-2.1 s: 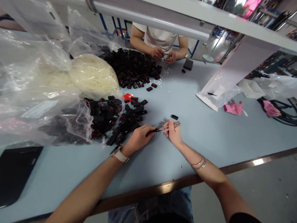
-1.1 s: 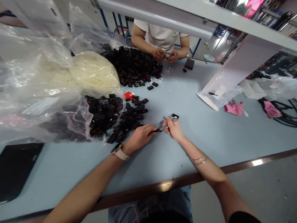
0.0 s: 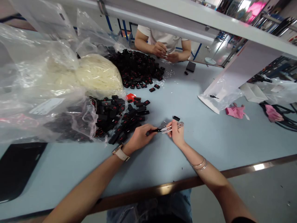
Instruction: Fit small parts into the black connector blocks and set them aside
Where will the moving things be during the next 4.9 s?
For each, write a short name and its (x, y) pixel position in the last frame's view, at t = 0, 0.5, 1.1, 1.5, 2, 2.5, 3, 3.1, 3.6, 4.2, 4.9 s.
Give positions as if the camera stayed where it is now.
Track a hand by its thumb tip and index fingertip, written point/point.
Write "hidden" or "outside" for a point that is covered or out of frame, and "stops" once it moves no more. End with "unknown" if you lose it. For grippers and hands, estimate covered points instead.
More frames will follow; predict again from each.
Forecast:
metal nail clipper: (172, 127) (171, 132) (170, 133) (171, 128) (172, 127) (171, 127) (172, 125) (173, 125) (173, 125) (240, 127) (250, 169)
left hand: (156, 132)/(157, 131) (156, 133)/(157, 132) (156, 133)/(157, 133) (156, 133)/(158, 134) (157, 133)/(158, 133) (157, 134)/(158, 133) (157, 134)/(160, 131) (156, 134)/(161, 126) (156, 135)/(159, 133) stops
right hand: (173, 119)/(167, 128) (167, 128)/(162, 132) (165, 129)/(161, 134) (168, 120)/(164, 130) (170, 118)/(165, 128) (168, 118)/(166, 128) (172, 116)/(169, 124) (172, 116)/(169, 124) (173, 116)/(171, 122) (233, 120)/(223, 122) (241, 162)/(244, 164)

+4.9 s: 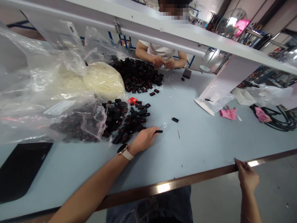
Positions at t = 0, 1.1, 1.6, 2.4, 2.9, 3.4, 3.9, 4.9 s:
metal nail clipper: (244, 166) (231, 163) (172, 124) (149, 124) (163, 123) (170, 126) (173, 124) (169, 130)
black connector block: (159, 131) (158, 131) (158, 137) (159, 144) (159, 140) (155, 131) (159, 139) (159, 141)
black connector block: hidden hidden hidden (144, 128) (157, 126) (164, 128) (164, 125) (163, 134)
left hand: (157, 133)/(160, 131) (158, 134)/(160, 132) (157, 139)/(161, 136) (160, 145)/(157, 143) (161, 141)/(159, 140) (156, 133)/(154, 132) (160, 140)/(160, 139) (161, 143)/(159, 142)
right hand: (236, 160)/(239, 162) (228, 160)/(228, 158) (170, 124)/(166, 123) (143, 130)/(148, 129) (158, 126)/(161, 127) (166, 128)/(167, 129) (167, 124)/(166, 122) (162, 134)/(162, 132)

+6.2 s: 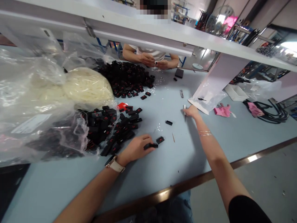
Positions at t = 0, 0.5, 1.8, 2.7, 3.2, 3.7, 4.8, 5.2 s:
white-handled pick tool: (185, 112) (175, 133) (173, 138) (173, 138) (170, 141) (168, 143) (171, 133) (172, 134)
black connector block: (160, 140) (160, 140) (160, 135) (150, 138) (150, 139) (150, 139) (152, 140) (153, 140)
left hand: (154, 148)/(152, 146) (154, 149)/(151, 147) (155, 149)/(152, 149) (151, 140)/(149, 139) (150, 140)/(149, 140) (150, 141)/(149, 141) (153, 143)/(151, 141) (153, 142)/(151, 141)
right hand: (185, 109)/(186, 112) (171, 128)/(174, 132) (162, 137)/(169, 137) (166, 132)/(163, 138) (158, 137)/(160, 142) (157, 138)/(160, 145) (161, 129)/(162, 136) (164, 128)/(164, 136)

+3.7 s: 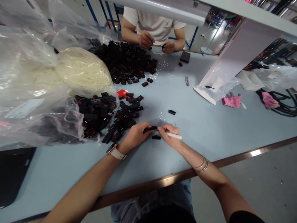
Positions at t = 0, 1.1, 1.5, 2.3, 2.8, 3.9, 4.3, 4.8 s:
white-handled pick tool: (170, 134) (174, 123) (175, 124) (175, 128) (174, 124) (175, 124) (176, 129) (173, 133)
right hand: (159, 128)/(162, 135) (163, 119)/(164, 126) (166, 118)/(167, 126) (162, 122)/(164, 130) (164, 118)/(164, 126) (166, 117)/(167, 125) (166, 122)/(167, 131) (162, 126)/(165, 134)

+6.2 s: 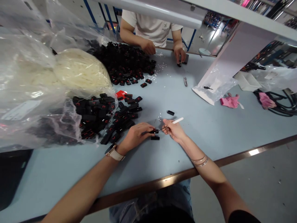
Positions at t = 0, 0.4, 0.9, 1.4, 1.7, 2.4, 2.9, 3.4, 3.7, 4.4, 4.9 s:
white-handled pick tool: (173, 123) (174, 122) (176, 122) (180, 120) (179, 124) (171, 128) (163, 140) (175, 124) (177, 123) (177, 131) (169, 134)
black connector block: (155, 138) (155, 138) (155, 138) (155, 138) (155, 138) (155, 138) (155, 137) (173, 117) (175, 117) stops
black connector block: (154, 131) (154, 131) (153, 129) (150, 125) (151, 124) (165, 119) (178, 112) stops
black connector block: hidden hidden hidden hidden hidden hidden hidden (142, 125) (143, 125) (149, 127) (149, 128)
left hand: (155, 135)/(154, 132) (154, 134)/(153, 132) (153, 131)/(152, 130) (149, 127)/(149, 125) (149, 126)/(149, 124) (142, 121)/(144, 116) (138, 123)/(143, 115) (147, 124)/(147, 117) (148, 126)/(143, 124) (149, 129)/(151, 124) (150, 129)/(150, 128)
right hand: (162, 118)/(164, 126) (165, 116)/(167, 123) (174, 112)/(167, 120) (184, 112)/(171, 115) (174, 113)/(170, 119) (166, 122)/(169, 125) (153, 139)/(163, 138) (173, 120)/(175, 123) (173, 117)/(176, 123) (170, 122)/(166, 125) (157, 132)/(161, 133)

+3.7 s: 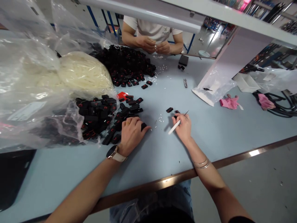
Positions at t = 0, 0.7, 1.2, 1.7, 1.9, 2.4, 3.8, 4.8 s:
white-handled pick tool: (177, 124) (178, 132) (169, 135) (168, 136) (168, 136) (168, 135) (173, 125) (169, 132)
black connector block: (143, 126) (150, 127) (150, 129) stops
left hand: (149, 127)/(143, 125) (150, 130)/(152, 125) (151, 130)/(150, 129) stops
right hand: (173, 118)/(176, 123) (170, 123)/(166, 126) (157, 133)/(162, 134) (157, 134)/(160, 136) (157, 134)/(160, 136) (157, 134)/(160, 135) (162, 125)/(167, 122) (159, 131)/(163, 131)

